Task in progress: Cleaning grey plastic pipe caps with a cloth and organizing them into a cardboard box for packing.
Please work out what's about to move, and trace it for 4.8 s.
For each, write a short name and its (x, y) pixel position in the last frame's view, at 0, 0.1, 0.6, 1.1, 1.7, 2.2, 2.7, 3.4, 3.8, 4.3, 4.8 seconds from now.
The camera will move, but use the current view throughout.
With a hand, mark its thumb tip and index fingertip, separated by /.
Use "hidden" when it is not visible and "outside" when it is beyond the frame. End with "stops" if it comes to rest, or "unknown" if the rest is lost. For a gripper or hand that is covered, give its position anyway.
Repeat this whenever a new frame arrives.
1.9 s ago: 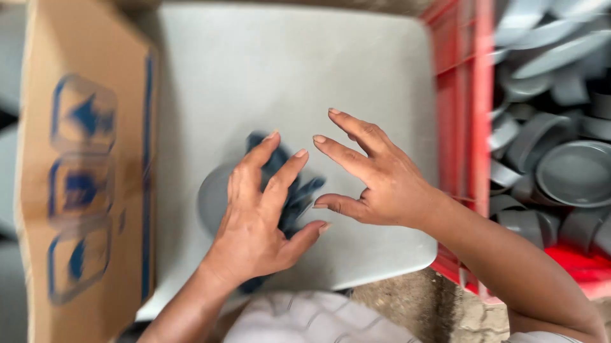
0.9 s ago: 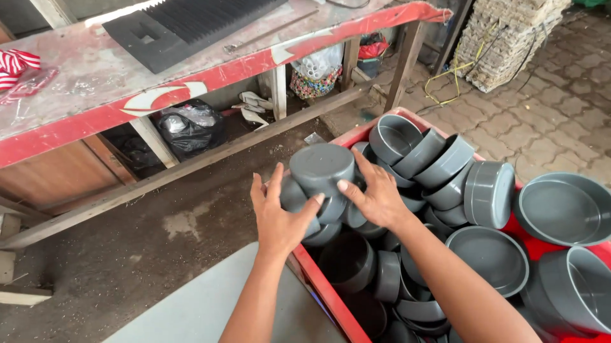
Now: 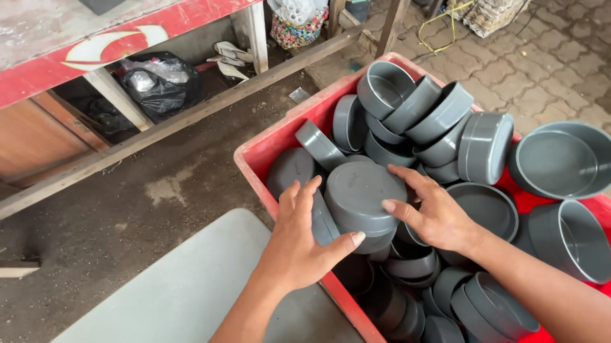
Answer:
grey plastic pipe cap: (365, 199) (370, 204) (435, 341) (435, 341) (435, 341) hidden hidden hidden hidden hidden hidden
grey plastic pipe cap: (322, 221) (334, 234) (381, 276) (381, 276) hidden hidden hidden hidden hidden hidden hidden
left hand: (360, 237)/(316, 180) (370, 250)/(327, 184) (365, 232)/(346, 186) (382, 254)/(379, 220) (329, 333)/(323, 279) outside outside outside outside outside outside
right hand: (388, 204)/(390, 168) (393, 209)/(394, 182) (400, 216)/(392, 186) (401, 233)/(386, 209) outside/(323, 326) outside outside outside outside outside outside

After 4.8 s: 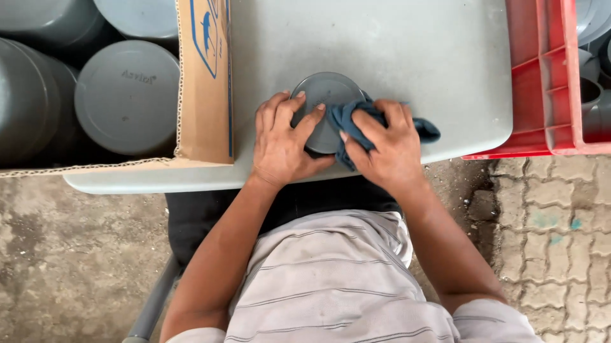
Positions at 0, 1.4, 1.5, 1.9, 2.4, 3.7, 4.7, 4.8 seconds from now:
grey plastic pipe cap: (327, 111) (325, 109) (322, 120) (322, 122) (323, 123) (318, 111) (312, 114) (312, 115)
dark blue cloth: (374, 127) (369, 91) (373, 108) (371, 108) (375, 124) (374, 131) (365, 132) (374, 112)
left hand: (334, 157)/(324, 108) (330, 156)/(326, 118) (331, 163)/(323, 100) (336, 169)/(322, 107) (334, 167)/(329, 106) (329, 151)/(319, 117) stops
right hand: (344, 135)/(352, 116) (341, 93)/(353, 76) (332, 111)/(342, 93) (337, 106)/(347, 93) (332, 141)/(340, 125) (327, 146)/(328, 140) (324, 140)/(326, 134) (340, 108)/(343, 101)

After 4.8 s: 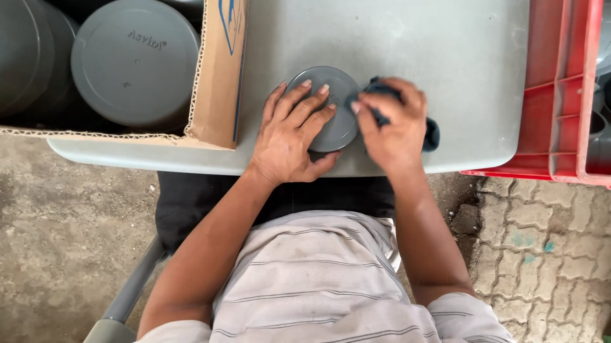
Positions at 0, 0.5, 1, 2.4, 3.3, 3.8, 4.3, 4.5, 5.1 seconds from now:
grey plastic pipe cap: (323, 108) (326, 106) (322, 108) (325, 110) (319, 129) (325, 123) (325, 120) (325, 119) (329, 112)
dark blue cloth: (391, 112) (378, 146) (383, 120) (381, 127) (377, 140) (376, 141) (369, 136) (371, 127) (360, 152)
left hand: (337, 152)/(335, 109) (337, 146)/(336, 106) (334, 148)/(333, 109) (333, 153)/(335, 105) (332, 182)/(328, 120) (327, 175)/(315, 106) (324, 164)/(316, 112) (327, 163)/(313, 112) (329, 157)/(317, 120)
right hand: (356, 104)/(361, 96) (332, 151)/(333, 147) (337, 128)/(339, 123) (336, 137)/(335, 127) (345, 119)/(344, 106) (323, 161)/(328, 136) (336, 128)/(327, 113) (340, 115)/(327, 118) (317, 162)/(323, 136)

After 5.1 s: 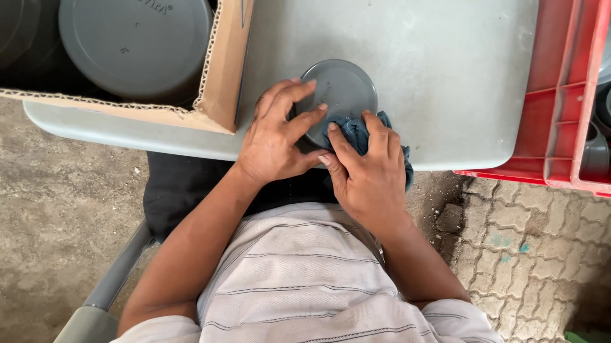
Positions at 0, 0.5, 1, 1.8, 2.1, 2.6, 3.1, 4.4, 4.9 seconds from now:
grey plastic pipe cap: (337, 101) (330, 91) (331, 104) (324, 100) (319, 103) (317, 100) (324, 103) (320, 108) (321, 111)
left hand: (334, 148)/(325, 109) (322, 131)/(318, 90) (327, 150)/(318, 85) (334, 150)/(329, 95) (336, 160)/(327, 102) (338, 146)/(323, 96) (328, 145)/(335, 97) (329, 152)/(332, 104) (336, 155)/(327, 109)
right hand: (323, 153)/(330, 126) (315, 126)/(328, 95) (325, 134)/(318, 120) (337, 130)/(333, 115) (353, 99)/(346, 85) (340, 134)/(336, 126) (339, 130)/(334, 116) (334, 135)/(336, 119) (359, 91)/(358, 88)

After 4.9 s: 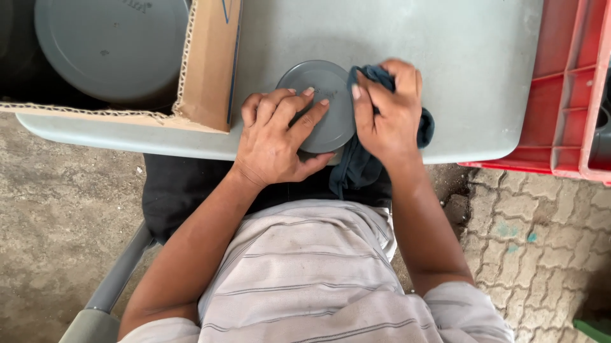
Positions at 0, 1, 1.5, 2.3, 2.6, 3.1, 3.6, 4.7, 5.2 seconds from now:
grey plastic pipe cap: (318, 106) (316, 97) (314, 96) (307, 93) (309, 95) (308, 97) (311, 94) (309, 99) (311, 100)
dark blue cloth: (377, 131) (374, 133) (371, 129) (358, 125) (359, 122) (360, 123) (357, 143) (359, 122) (359, 139)
left hand: (335, 151)/(324, 104) (325, 142)/(323, 90) (322, 143)/(320, 90) (314, 149)/(315, 89) (325, 140)/(314, 92) (321, 146)/(318, 99) (323, 142)/(320, 98) (314, 147)/(325, 121) (323, 150)/(323, 105)
right hand: (357, 84)/(356, 81) (349, 96)/(354, 70) (381, 104)/(391, 74) (332, 106)/(331, 82) (334, 86)/(339, 60) (341, 89)/(340, 63) (330, 140)/(335, 111) (341, 85)/(338, 61) (336, 117)/(334, 94)

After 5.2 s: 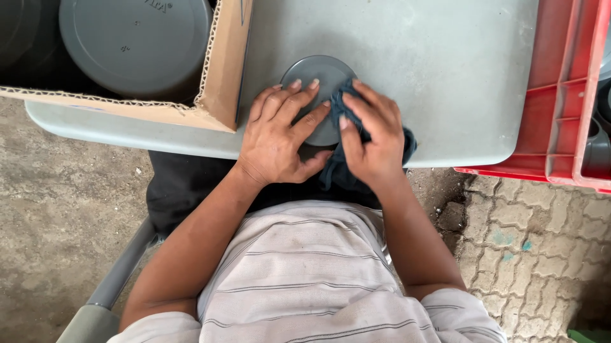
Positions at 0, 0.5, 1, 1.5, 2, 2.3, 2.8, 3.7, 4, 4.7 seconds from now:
grey plastic pipe cap: (320, 100) (318, 101) (315, 97) (320, 100) (320, 90) (318, 98) (317, 97) (320, 88) (327, 84) (326, 90)
dark blue cloth: (366, 138) (361, 140) (362, 121) (366, 124) (357, 136) (362, 123) (361, 133) (364, 118) (366, 131) (370, 130)
left hand: (330, 149)/(332, 105) (328, 143)/(332, 90) (328, 141)/(324, 98) (335, 153)/(325, 97) (329, 134)/(321, 87) (334, 148)/(327, 101) (336, 146)/(322, 96) (328, 134)/(324, 98) (337, 128)/(327, 74) (334, 134)/(334, 81)
right hand: (343, 117)/(342, 94) (335, 130)/(343, 97) (344, 89)/(344, 62) (346, 97)/(348, 69) (334, 121)/(340, 94) (341, 95)/(341, 69) (338, 114)/(341, 86) (344, 76)/(347, 52) (344, 113)/(343, 93) (345, 112)/(345, 97)

